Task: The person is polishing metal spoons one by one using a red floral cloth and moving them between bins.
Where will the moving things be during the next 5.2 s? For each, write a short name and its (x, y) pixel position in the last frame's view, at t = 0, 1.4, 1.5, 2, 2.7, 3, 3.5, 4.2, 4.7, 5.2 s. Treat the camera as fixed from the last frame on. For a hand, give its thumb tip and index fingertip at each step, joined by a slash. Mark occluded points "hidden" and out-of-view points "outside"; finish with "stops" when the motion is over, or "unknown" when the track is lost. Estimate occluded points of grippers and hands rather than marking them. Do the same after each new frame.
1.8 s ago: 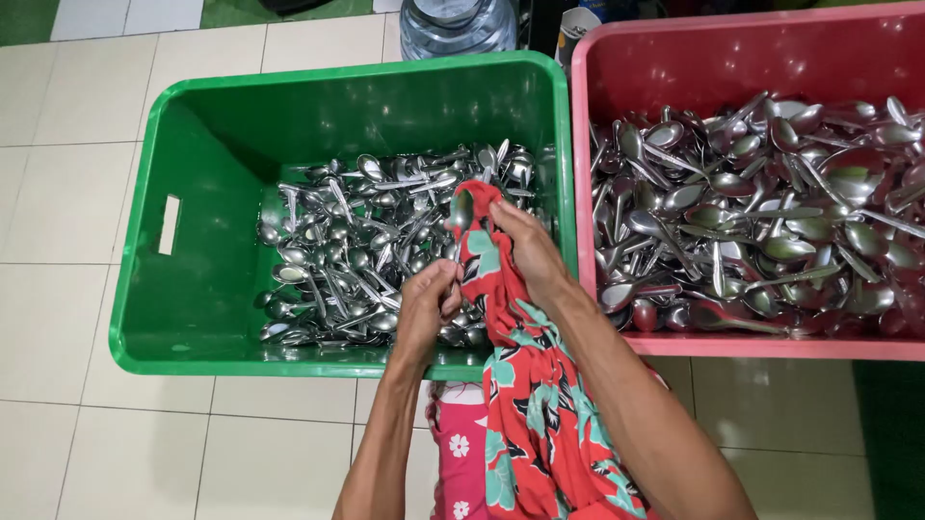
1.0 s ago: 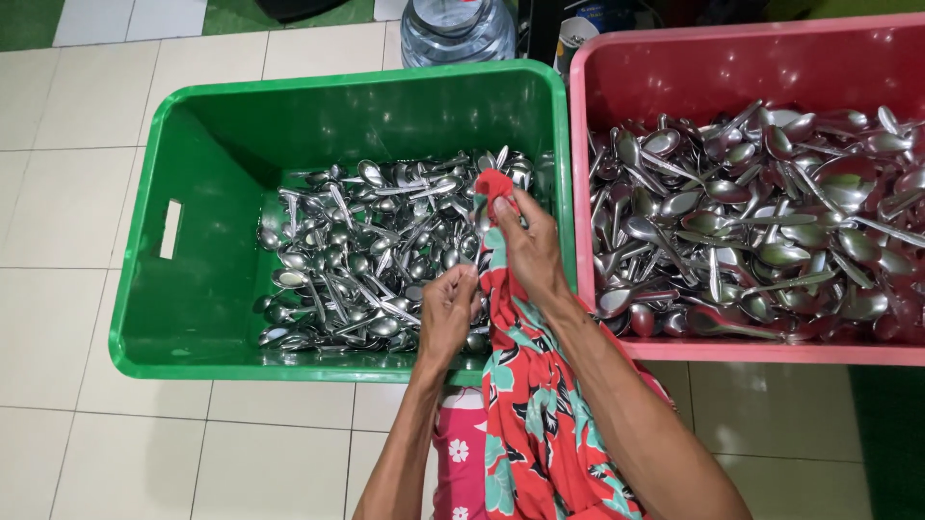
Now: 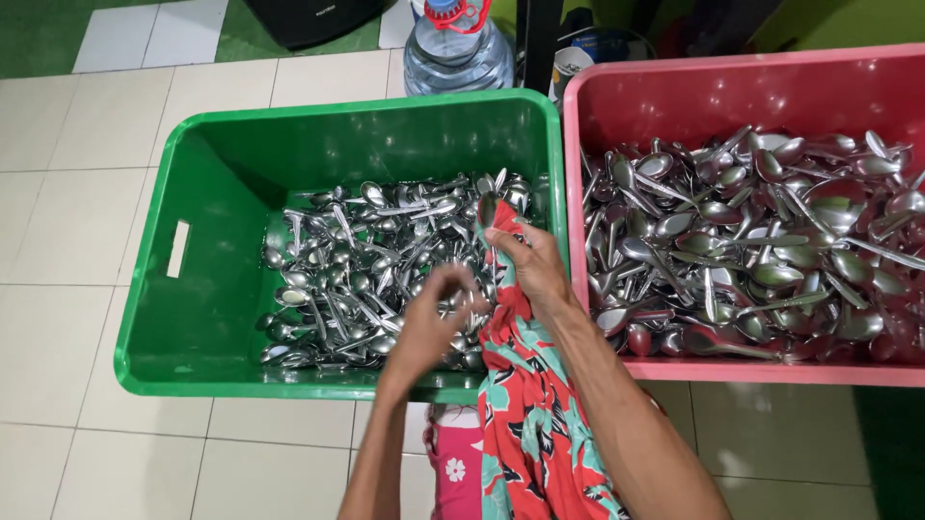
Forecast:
red floral cloth: (536, 404) (549, 422) (548, 422) (535, 410) (538, 422) (540, 423) (535, 422) (540, 409) (539, 407) (540, 422)
metal spoon: (487, 238) (430, 254) (423, 265) (452, 256) (414, 273) (429, 276) (416, 264) (453, 258) (460, 253) (440, 237)
left hand: (489, 303)/(476, 289) (402, 213)/(426, 205) (397, 214)/(411, 209) (444, 225)/(463, 210) (366, 232)/(387, 226) (389, 215)/(414, 222) (359, 211)/(399, 209) (444, 250)/(458, 271) (449, 262)/(463, 257) (419, 246)/(452, 234)
right hand: (485, 232)/(485, 230) (444, 290)/(430, 276) (443, 306)/(434, 303) (475, 241)/(468, 220) (444, 301)/(437, 281) (439, 307)/(446, 300) (440, 301)/(439, 299) (467, 248)/(465, 221) (483, 235)/(483, 221) (449, 289)/(441, 275)

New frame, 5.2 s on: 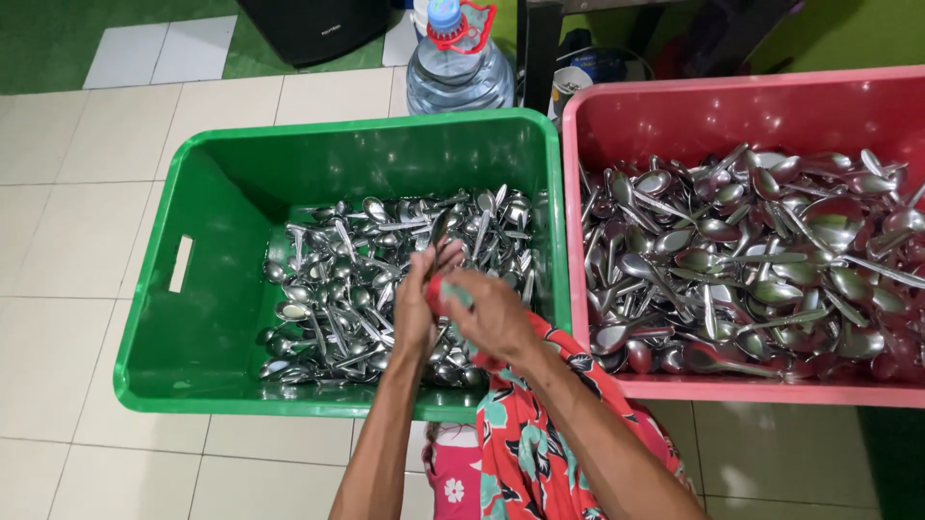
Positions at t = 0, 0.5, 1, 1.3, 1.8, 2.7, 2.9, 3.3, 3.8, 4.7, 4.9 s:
metal spoon: (437, 248) (444, 245) (444, 241) (421, 243) (449, 267) hidden hidden hidden hidden hidden hidden
left hand: (415, 257)/(449, 245) (437, 269)/(443, 243) (441, 261)/(446, 232) (424, 253)/(399, 224) (446, 258)/(453, 230) (449, 196)/(460, 184) (417, 234)/(418, 227) (434, 254)/(422, 258) (439, 263)/(425, 265) (378, 348)/(373, 361) (367, 313)/(361, 323)
right hand: (445, 300)/(438, 285) (482, 260)/(473, 246) (452, 271)/(442, 253) (445, 320)/(435, 312) (455, 270)/(457, 244) (449, 359)/(453, 353) (450, 362)/(443, 356) (452, 361)/(446, 353) (450, 359)/(458, 359) (454, 347)/(450, 336) (463, 319)/(458, 308)

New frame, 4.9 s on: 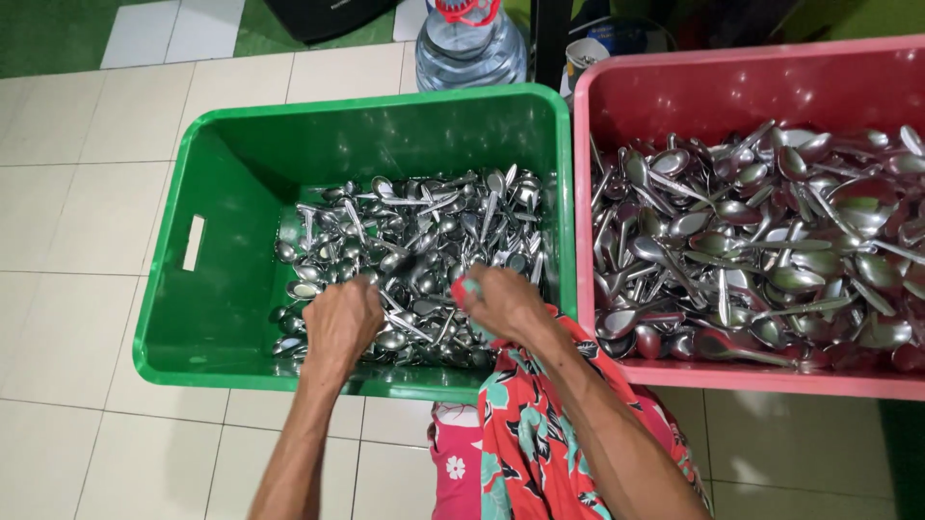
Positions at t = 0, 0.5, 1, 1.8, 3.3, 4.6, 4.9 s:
red floral cloth: (539, 422) (539, 411) (536, 412) (540, 409) (530, 398) (535, 404) (533, 408)
metal spoon: (405, 257) (457, 267) (459, 275) (461, 261) (435, 226) (448, 264) (451, 279)
left hand: (374, 298)/(369, 308) (432, 285)/(451, 304) (448, 292)/(460, 312) (440, 288)/(456, 304) (457, 239)/(473, 229) (451, 287)/(456, 280) (433, 286)/(448, 279)
right hand: (469, 307)/(465, 296) (470, 258)/(469, 248) (475, 253)/(477, 245) (490, 251)/(494, 244) (471, 249)/(471, 249) (459, 263)/(457, 253) (486, 252)/(481, 244)

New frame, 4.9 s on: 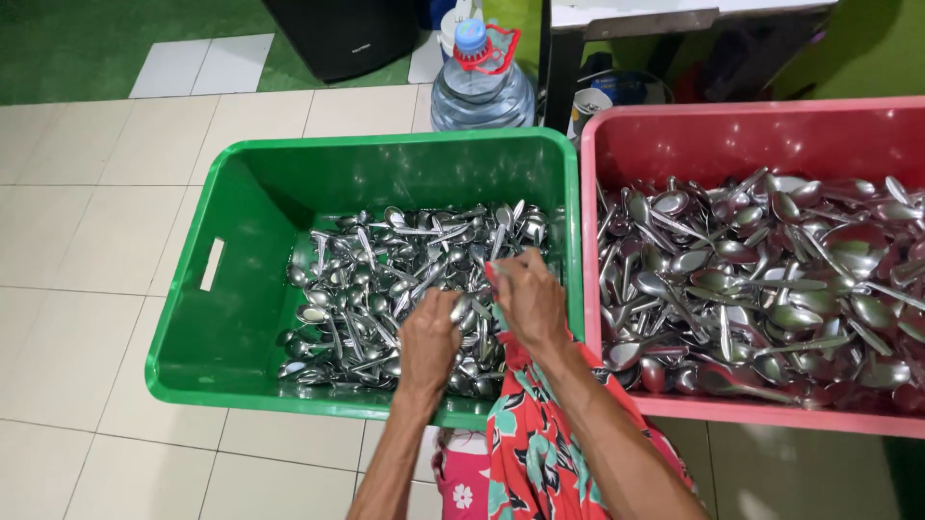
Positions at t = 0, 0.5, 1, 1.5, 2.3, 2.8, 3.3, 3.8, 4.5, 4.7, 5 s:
metal spoon: (462, 305) (436, 296) (507, 240) (520, 235) (428, 277) (450, 296) (460, 298) (440, 290) (457, 291) (463, 292) (467, 299)
left hand: (445, 311)/(459, 305) (451, 304)/(441, 303) (524, 314)/(498, 315) (538, 383)/(538, 386) (411, 235)/(402, 203) (419, 239)/(468, 226) (448, 241)/(481, 222) (419, 237)/(448, 228) (455, 246)/(469, 244) (451, 254)/(472, 245) (450, 253)/(471, 233)
right hand: (496, 279)/(491, 272) (460, 301)/(448, 276) (491, 258)/(496, 261) (515, 246)/(528, 234) (474, 313)/(470, 323) (451, 307)/(441, 299) (469, 286)/(459, 274) (471, 337)/(461, 351) (470, 317)/(462, 310) (509, 273)/(505, 256) (475, 277)/(468, 250)

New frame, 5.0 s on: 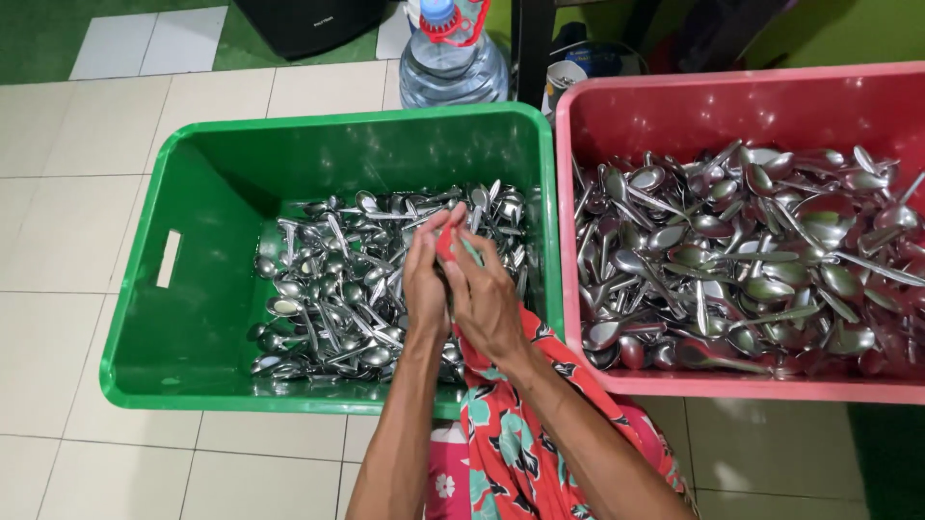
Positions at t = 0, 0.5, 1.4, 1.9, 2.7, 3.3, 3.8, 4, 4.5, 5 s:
metal spoon: (445, 286) (408, 269) (470, 190) (395, 274) (435, 261) (443, 298) (443, 300) (437, 303) (416, 285) (432, 289)
left hand: (427, 238)/(449, 217) (363, 243)/(370, 230) (419, 260)/(444, 249) (379, 216)/(374, 188) (405, 234)/(433, 205) (429, 267)/(456, 243) (421, 262)/(447, 231) (417, 256)/(429, 222) (337, 245)/(379, 226) (390, 237)/(462, 228)
right hand: (453, 263)/(445, 235) (435, 315)/(433, 284) (489, 240)/(478, 242) (428, 308)/(423, 318) (431, 302)/(419, 270) (450, 263)/(444, 236) (451, 263)/(449, 246) (443, 276)/(438, 260) (446, 337)/(440, 279) (436, 297)/(427, 292)

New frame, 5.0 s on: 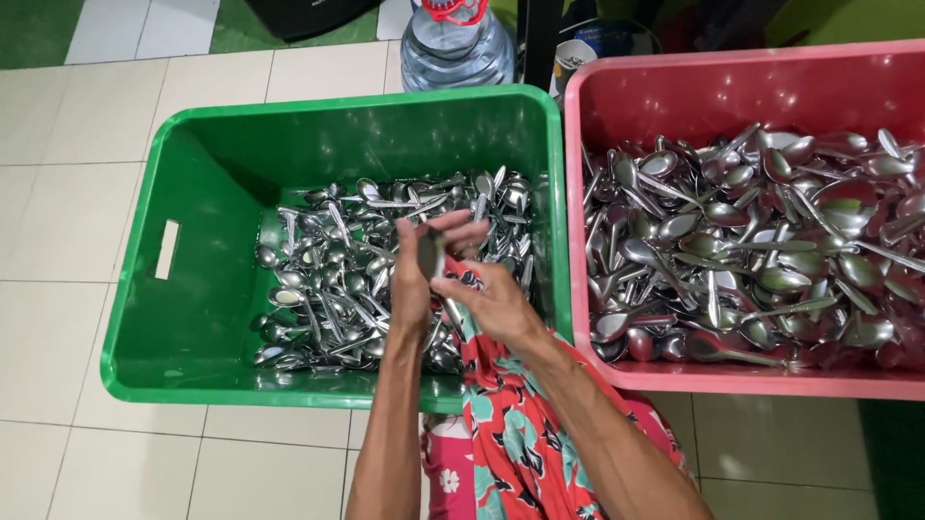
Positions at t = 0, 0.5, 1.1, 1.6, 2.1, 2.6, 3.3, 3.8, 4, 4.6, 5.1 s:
red floral cloth: (520, 419) (530, 423) (527, 429) (546, 410) (542, 402) (529, 424) (528, 409) (528, 407) (527, 408) (527, 409) (524, 397)
metal spoon: hidden hidden hidden hidden hidden (400, 233) (411, 222) (450, 238) (451, 238) (454, 240) (448, 233)
left hand: (394, 220)/(468, 211) (390, 215)/(446, 213) (388, 158)/(440, 148) (494, 212)/(481, 228) (473, 221)/(464, 226) (383, 256)/(381, 260) (387, 228)/(383, 242) (436, 236)/(438, 249) (433, 238)/(434, 252) (442, 239)/(443, 256) (420, 236)/(424, 253)
right hand: (441, 282)/(432, 277) (422, 275)/(416, 259) (439, 346)/(440, 367) (431, 354)/(439, 365) (440, 363)/(445, 380) (432, 357)/(444, 362) (491, 248)/(487, 234) (463, 239)/(460, 231) (468, 238)/(467, 236) (460, 248)/(457, 242) (494, 225)/(492, 218)

